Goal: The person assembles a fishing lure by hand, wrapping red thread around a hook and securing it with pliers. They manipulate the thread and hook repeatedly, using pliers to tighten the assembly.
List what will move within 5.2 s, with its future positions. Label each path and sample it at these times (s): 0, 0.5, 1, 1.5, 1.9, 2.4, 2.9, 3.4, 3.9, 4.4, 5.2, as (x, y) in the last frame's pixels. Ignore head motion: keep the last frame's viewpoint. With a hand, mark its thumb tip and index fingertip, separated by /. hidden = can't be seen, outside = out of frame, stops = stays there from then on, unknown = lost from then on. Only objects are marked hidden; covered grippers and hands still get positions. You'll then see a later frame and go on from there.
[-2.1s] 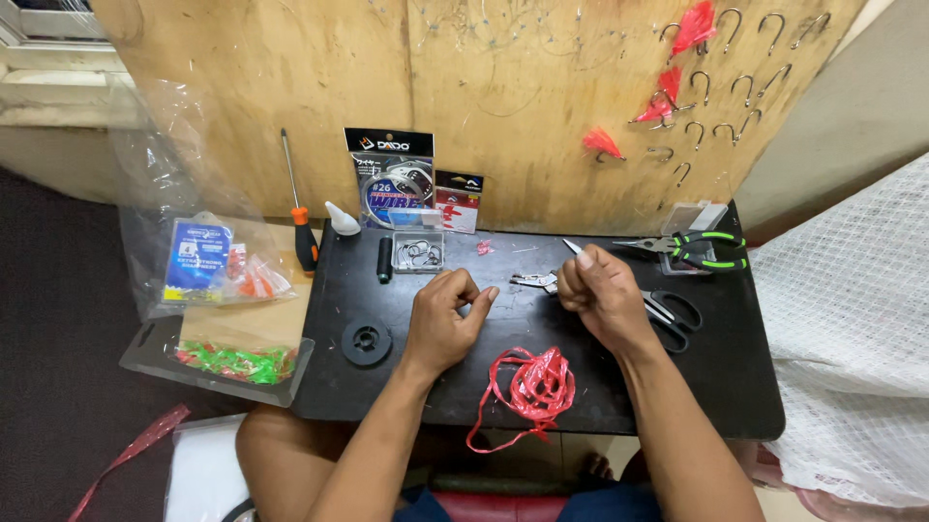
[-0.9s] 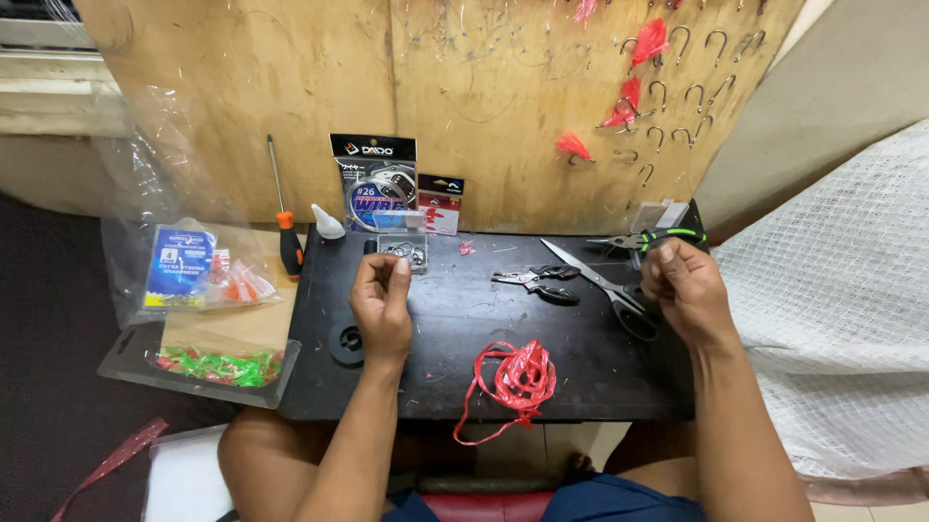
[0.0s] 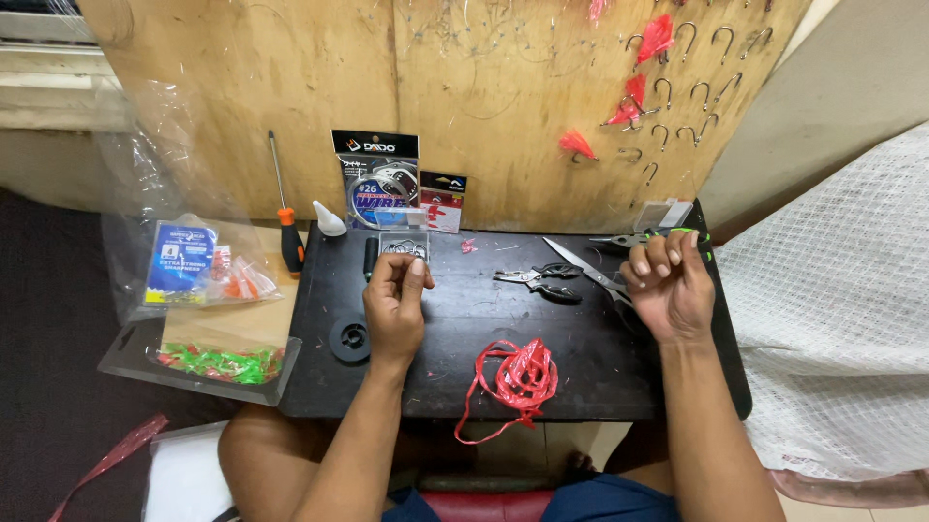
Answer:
thin clear fishing line: (523, 265) (513, 273) (517, 288) (516, 300) (516, 290) (522, 262) (524, 266) (476, 277) (462, 270) (483, 251) (539, 240)
left hand: (417, 260)/(422, 271) (408, 261)/(413, 271) (379, 263)/(384, 269) (363, 275)/(369, 289) (389, 263)/(390, 274) (432, 261)/(435, 269) (449, 268)/(452, 276) (455, 272)/(456, 280) (432, 266)/(437, 275) (436, 267)/(425, 246) (532, 247)/(541, 239)
right hand: (696, 231)/(679, 259) (666, 242)/(654, 273) (689, 258)/(673, 290) (710, 297)/(690, 323) (693, 258)/(677, 284) (618, 233)/(616, 257) (606, 240)/(606, 259) (526, 282)/(499, 270) (489, 274)/(487, 276) (533, 250)/(541, 250) (551, 239)/(560, 238)

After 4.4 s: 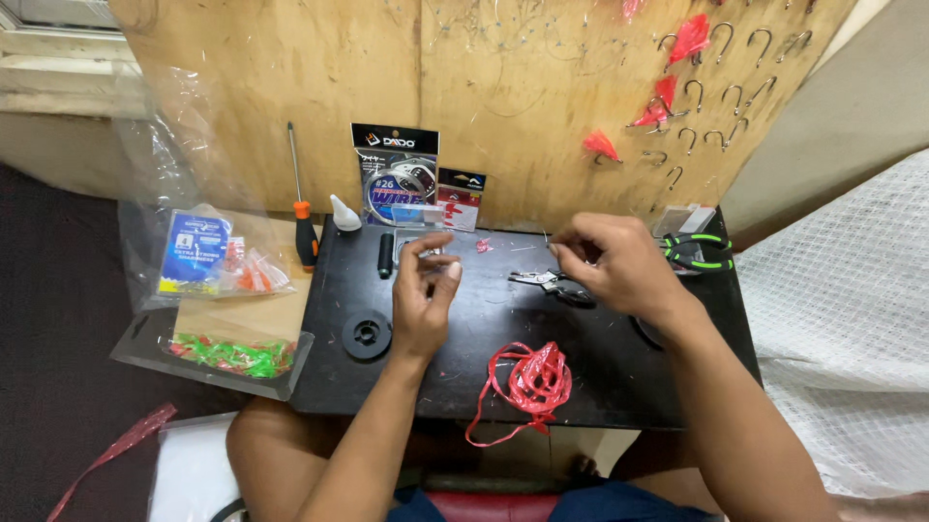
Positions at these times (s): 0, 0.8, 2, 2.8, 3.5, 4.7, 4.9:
thin clear fishing line: (504, 251) (564, 242) (553, 260) (557, 270) (556, 265) stops
left hand: (456, 266)/(444, 244) (557, 249)/(566, 241) (524, 264)/(527, 260) (534, 274)/(535, 270) (528, 274)/(534, 271) (525, 266)/(526, 263) (525, 266)/(526, 262)
right hand: (555, 252)/(563, 252) (576, 242)/(585, 241) (594, 246)/(589, 249) (597, 246)/(597, 249) (589, 248)/(594, 250) (597, 240)/(599, 248) (596, 241)/(598, 248)

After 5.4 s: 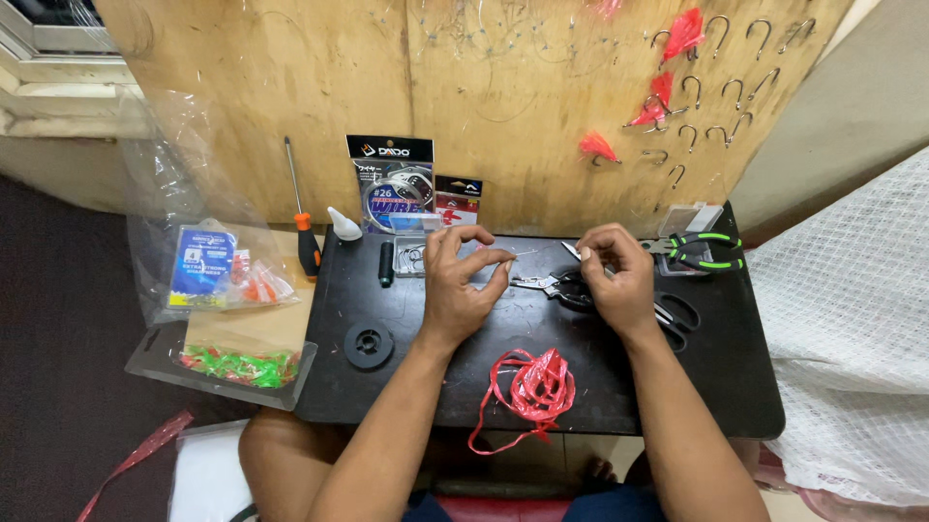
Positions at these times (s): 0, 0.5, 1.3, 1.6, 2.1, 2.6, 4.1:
black round line spool: (369, 344) (369, 344) (369, 344) (386, 339) (400, 334) (415, 332) (416, 327)
thin clear fishing line: (549, 254) (517, 258) (535, 252) (539, 245) (533, 244) (522, 262) (520, 272)
left hand: (509, 263)/(511, 258) (518, 266)/(520, 264) (504, 257)/(505, 258) (489, 249)/(490, 250) (476, 247)/(475, 248) (511, 258)/(514, 260) (522, 274)/(518, 270)
right hand: (583, 246)/(583, 250) (524, 272)/(519, 255) (570, 249)/(568, 249) (598, 243)/(598, 245) (596, 246)/(597, 251) (534, 267)/(531, 273) (524, 282)/(520, 265)

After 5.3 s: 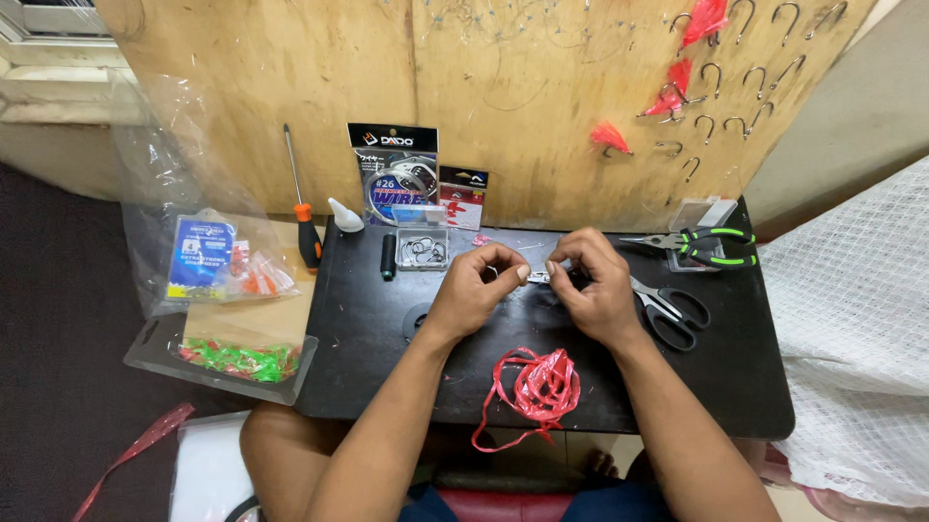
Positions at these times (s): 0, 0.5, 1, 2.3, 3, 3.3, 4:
left hand: (528, 269)/(526, 269) (497, 249)/(502, 249) (495, 246)/(498, 245) (530, 268)/(531, 266) (491, 244)/(497, 242) (527, 265)/(530, 259) (525, 266)/(525, 264)
right hand: (548, 260)/(550, 263) (556, 255)/(557, 256) (559, 255)/(559, 255) (544, 263)/(547, 261) (535, 269)/(541, 269) (528, 285)/(528, 287) (531, 271)/(534, 253)

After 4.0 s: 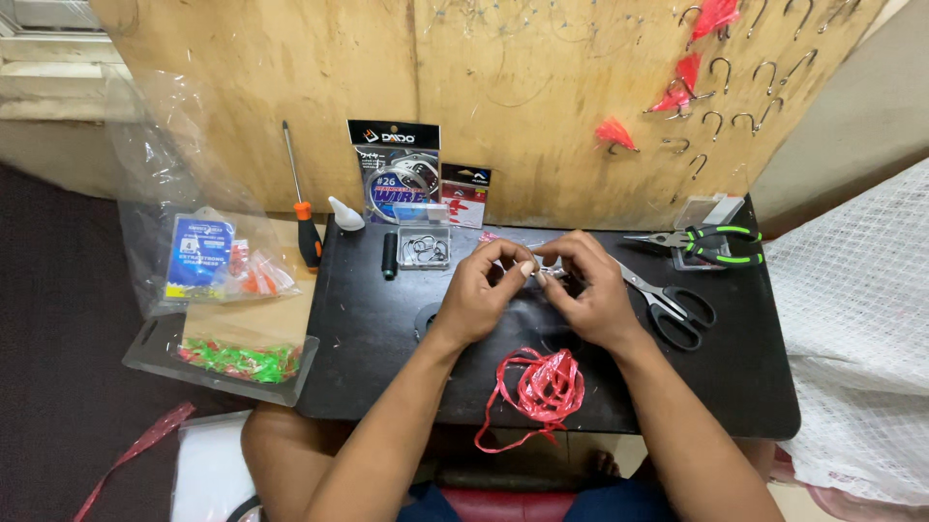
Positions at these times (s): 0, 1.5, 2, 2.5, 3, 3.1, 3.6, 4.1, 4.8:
thin clear fishing line: (534, 267) (538, 273) (532, 274) (553, 263) (553, 264) (552, 264) (552, 266) (555, 269) (503, 273)
left hand: (529, 266)/(529, 264) (535, 274)/(529, 274) (527, 271)/(530, 274) (535, 277)/(537, 276) (534, 270)/(535, 266) (531, 267)/(531, 263) (533, 269)/(531, 273) (533, 270)/(522, 287) (478, 226)/(477, 248)
right hand: (535, 271)/(538, 253) (537, 278)/(534, 267) (533, 275)/(534, 272) (572, 241)/(570, 246) (582, 243)/(580, 248) (589, 241)/(584, 245) (594, 242)/(589, 248) (627, 256)/(611, 260) (496, 318)/(514, 251)

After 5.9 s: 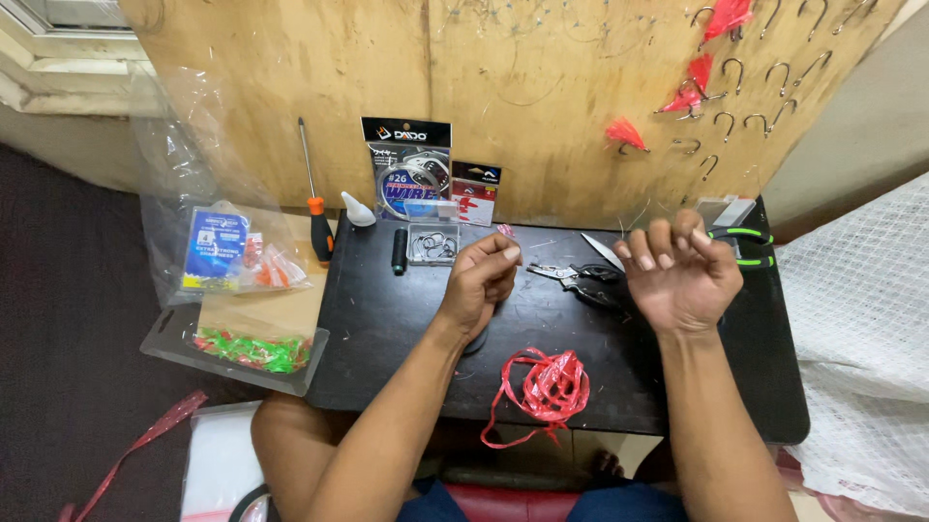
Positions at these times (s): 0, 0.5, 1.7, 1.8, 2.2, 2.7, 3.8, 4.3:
thin clear fishing line: (573, 248) (546, 246) (542, 266) (542, 267) (543, 273) (539, 278) (552, 282) (542, 271)
left hand: (517, 248)/(519, 258) (494, 240)/(498, 249) (529, 265)/(530, 273) (529, 267)/(529, 275) (531, 272)/(530, 282) (533, 267)/(534, 275) (553, 293)/(546, 283) (539, 269)/(536, 258)
right hand: (699, 238)/(688, 252) (571, 266)/(576, 238) (554, 283)/(543, 272) (551, 290)/(543, 273) (558, 278)/(545, 274) (544, 285)/(550, 282) (560, 269)/(555, 273) (550, 268)/(548, 267)

